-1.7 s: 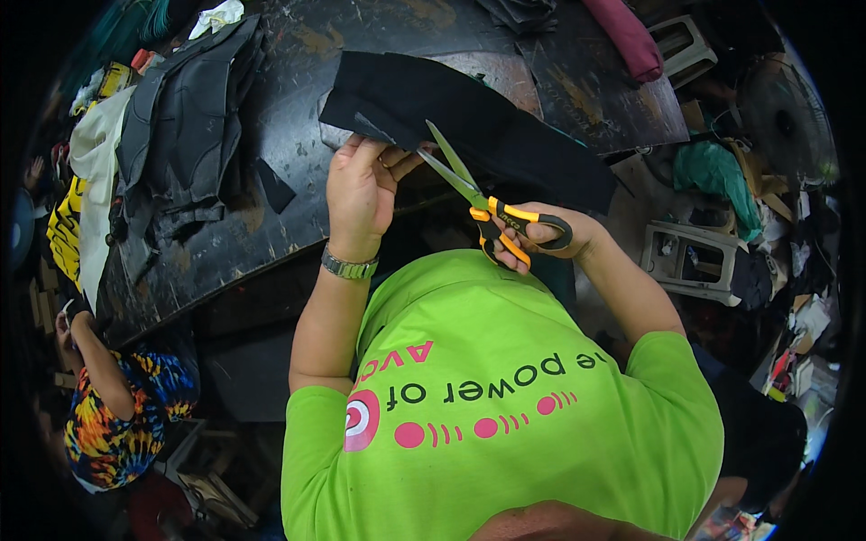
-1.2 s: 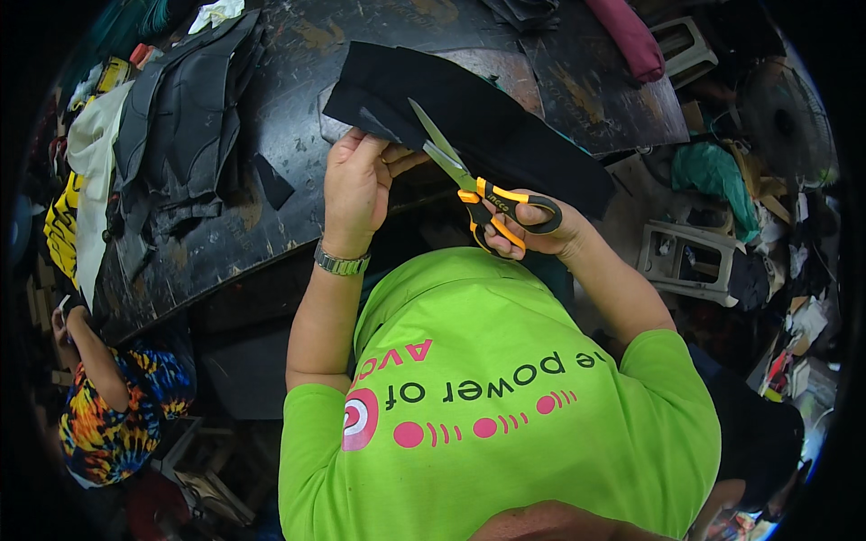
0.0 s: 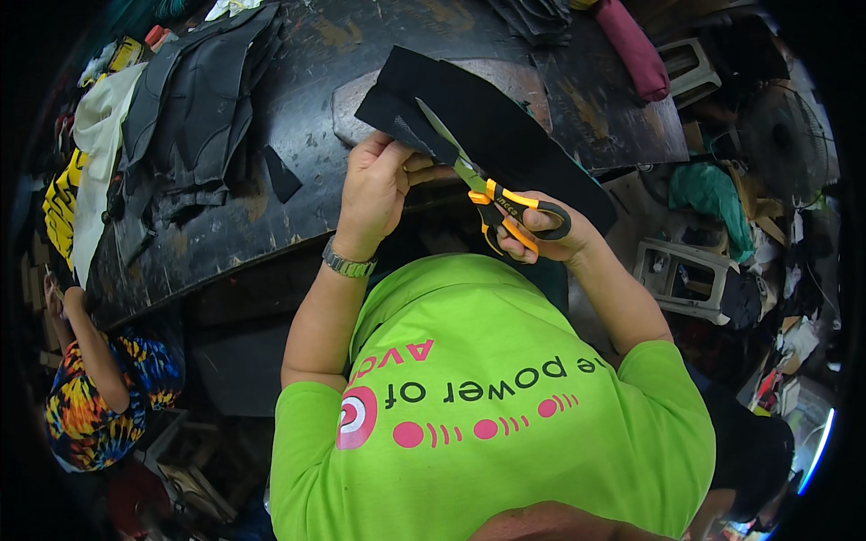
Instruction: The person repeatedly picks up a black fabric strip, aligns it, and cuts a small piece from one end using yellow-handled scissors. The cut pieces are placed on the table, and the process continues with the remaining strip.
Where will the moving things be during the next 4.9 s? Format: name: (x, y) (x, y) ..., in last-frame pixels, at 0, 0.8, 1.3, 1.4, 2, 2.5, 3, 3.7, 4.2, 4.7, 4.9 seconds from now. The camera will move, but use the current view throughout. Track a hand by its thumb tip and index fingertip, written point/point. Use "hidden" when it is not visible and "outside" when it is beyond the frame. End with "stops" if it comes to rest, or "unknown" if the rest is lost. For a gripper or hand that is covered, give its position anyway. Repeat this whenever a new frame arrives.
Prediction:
yellow-handled scissors: (482, 187) (474, 175) (470, 170) (470, 171) (613, 114) (622, 120) stops
black fabric strip: (494, 128) (494, 135) (495, 133) (499, 134) (492, 164) (497, 105) outside (507, 6) stops
black fabric strip: hidden hidden hidden hidden hidden hidden (174, 83) (186, 90) (181, 18) (450, 100) (405, 94)
small black fabric offcut: hidden hidden hidden hidden (405, 184) hidden hidden (288, 367) (288, 367) hidden hidden
left hand: (405, 136)/(426, 125) (420, 147)/(442, 145) (420, 146)/(439, 144) (422, 146)/(438, 143) (399, 135)/(412, 116) (362, 112)/(394, 86) (232, 116)/(234, 99) (177, 59)/(149, 50) (197, 90)/(187, 67) (390, 148)/(394, 131) (419, 186)/(429, 193)
right hand: (528, 212)/(482, 215) (518, 197)/(492, 211) (495, 203)/(493, 207) (494, 209)/(494, 210) (616, 146)/(633, 133) (521, 146)/(507, 62) outside (331, 207)/(316, 157) (408, 123)/(356, 174) (483, 133)/(461, 106) (437, 111)/(435, 78)

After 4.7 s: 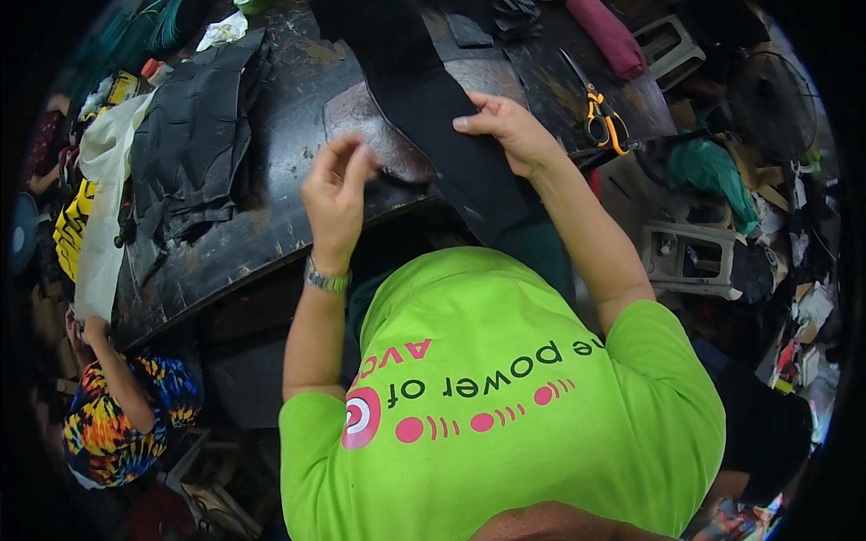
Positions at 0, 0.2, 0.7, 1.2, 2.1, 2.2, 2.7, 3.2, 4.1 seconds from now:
black fabric strip: (422, 101) (382, 101) (376, 93) (374, 95) (377, 100) (374, 101) (380, 101) (379, 102) (382, 109)
left hand: (373, 152)/(375, 136) (405, 185)/(415, 190) (417, 181)/(428, 190) (420, 188)/(434, 188) (423, 191)/(439, 194) (423, 192)/(439, 195) (432, 193)/(436, 187) (433, 188)/(432, 176) (416, 187)/(428, 169)
right hand: (457, 128)/(436, 107) (414, 114)/(409, 84) (453, 207)/(457, 186) (467, 183)/(471, 172) (444, 177)/(451, 171) (443, 173)/(448, 167) (453, 208)/(456, 173) (465, 184)/(463, 177) (599, 115)/(617, 105)

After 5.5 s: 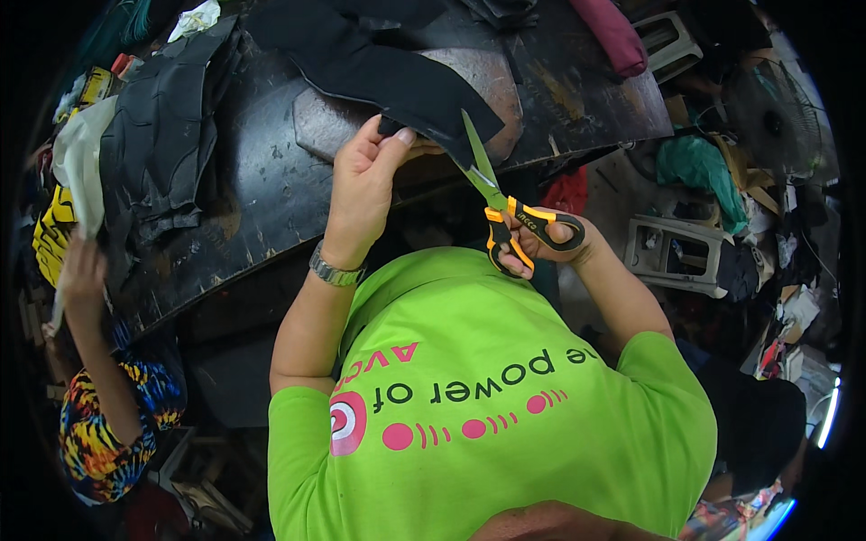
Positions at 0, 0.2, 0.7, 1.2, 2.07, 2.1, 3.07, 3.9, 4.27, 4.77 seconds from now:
yellow-handled scissors: (498, 203) (496, 211) (497, 222) (488, 222) (495, 230) (495, 230) (479, 228) stops
black fabric strip: (372, 70) (372, 74) (372, 77) (368, 77) (373, 83) (373, 83) (379, 86) (378, 88) stops
left hand: (407, 131)/(421, 114) (404, 138)/(416, 122) (393, 149)/(409, 133) (384, 150)/(402, 136) (387, 153)/(405, 139) (388, 153)/(406, 141) (381, 161)/(406, 154) (380, 161)/(403, 156) (382, 164)/(406, 159) (385, 165)/(409, 161)
right hand: (563, 229)/(495, 242) (564, 224)/(489, 246) (559, 226)/(486, 237) (548, 226)/(483, 244) (544, 245)/(496, 259) (546, 244)/(497, 260) (525, 238)/(479, 251) (536, 225)/(480, 247) (533, 221)/(474, 240) (536, 218)/(478, 244)

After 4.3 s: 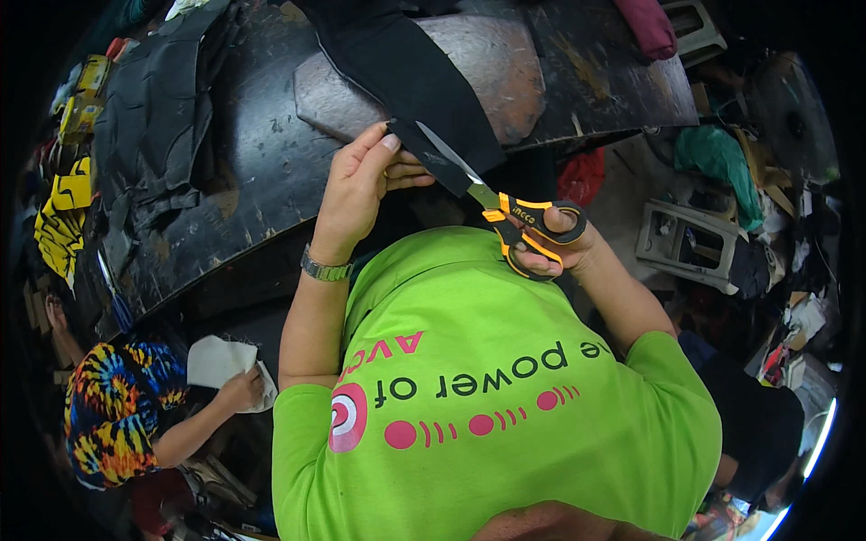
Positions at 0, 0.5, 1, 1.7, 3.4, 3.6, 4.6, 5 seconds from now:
right hand: (553, 205)/(489, 221) (557, 202)/(493, 225) (554, 199)/(506, 235) (556, 210)/(496, 228) (553, 227)/(499, 238) (561, 222)/(499, 237) (557, 211)/(494, 227) (548, 216)/(494, 232)

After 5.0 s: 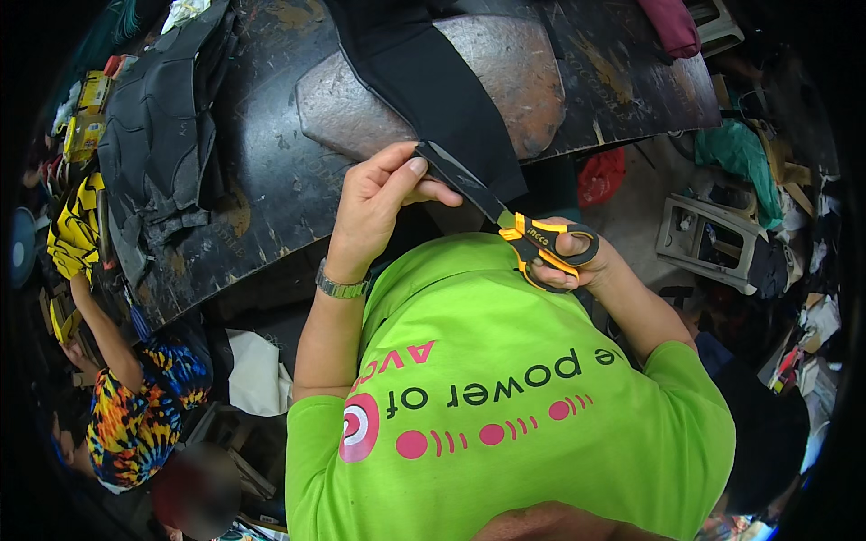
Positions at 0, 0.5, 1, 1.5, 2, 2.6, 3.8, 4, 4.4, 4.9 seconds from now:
yellow-handled scissors: (511, 225) (507, 220) (514, 210) (638, 73) (637, 62) stops
black fabric strip: (440, 7) (440, 7) (440, 7) (440, 7) (440, 7) (440, 7) outside outside outside outside
black fabric strip: (413, 65) (412, 67) (411, 65) (404, 64) (399, 79) (459, 81) (491, 188) (501, 191) (504, 194) (502, 225)
small black fabric offcut: hidden hidden hidden (462, 186) (455, 217) (436, 286) hidden hidden hidden hidden
left hand: (416, 160)/(441, 150) (415, 162)/(440, 151) (418, 162)/(440, 150) (418, 164)/(428, 140) (426, 201)/(411, 158) (387, 195)/(380, 170) (390, 132)/(394, 118) (389, 132)/(393, 114) (387, 133)/(392, 117) (388, 146)/(382, 108)
right hand: (568, 233)/(512, 246) (563, 226)/(507, 241) (553, 241)/(532, 235) (638, 95)/(659, 93) (495, 102)/(450, 125) (585, 147)/(535, 145) outside outside outside (363, 174)/(390, 142)

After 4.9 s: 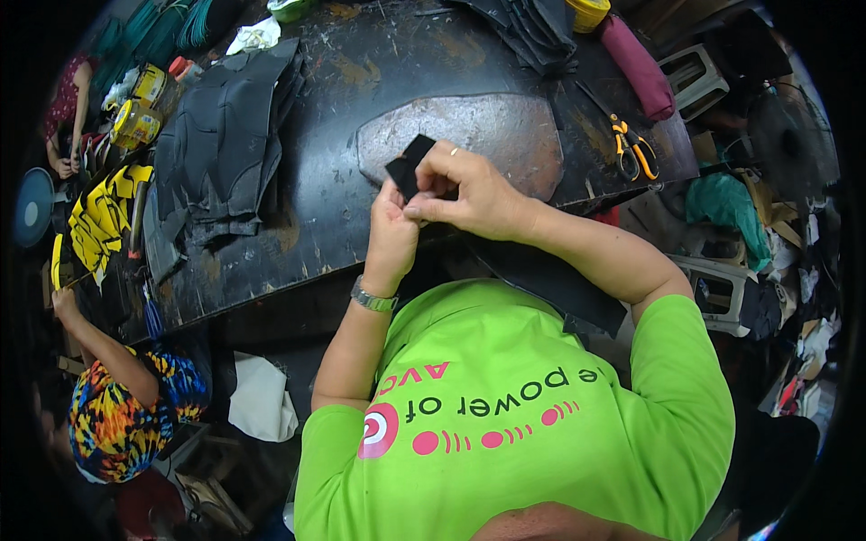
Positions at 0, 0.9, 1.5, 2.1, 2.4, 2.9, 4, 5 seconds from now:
black fabric strip: (514, 260) (511, 256) (510, 254) (511, 265) (519, 287) (515, 277) (514, 271) (552, 203)
left hand: (427, 192)/(423, 162) (429, 202)/(433, 182) (428, 198)/(435, 181) (427, 212)/(426, 194) (426, 215)/(429, 204) (437, 241)/(436, 211) (454, 238)/(455, 228) (430, 199)/(433, 188)
right hand: (411, 208)/(432, 188) (444, 204)/(448, 203) (451, 205)/(463, 201) (434, 224)/(459, 213) (433, 242)/(459, 228) (453, 229)/(457, 221) (479, 154)/(485, 172) (453, 213)/(471, 199)

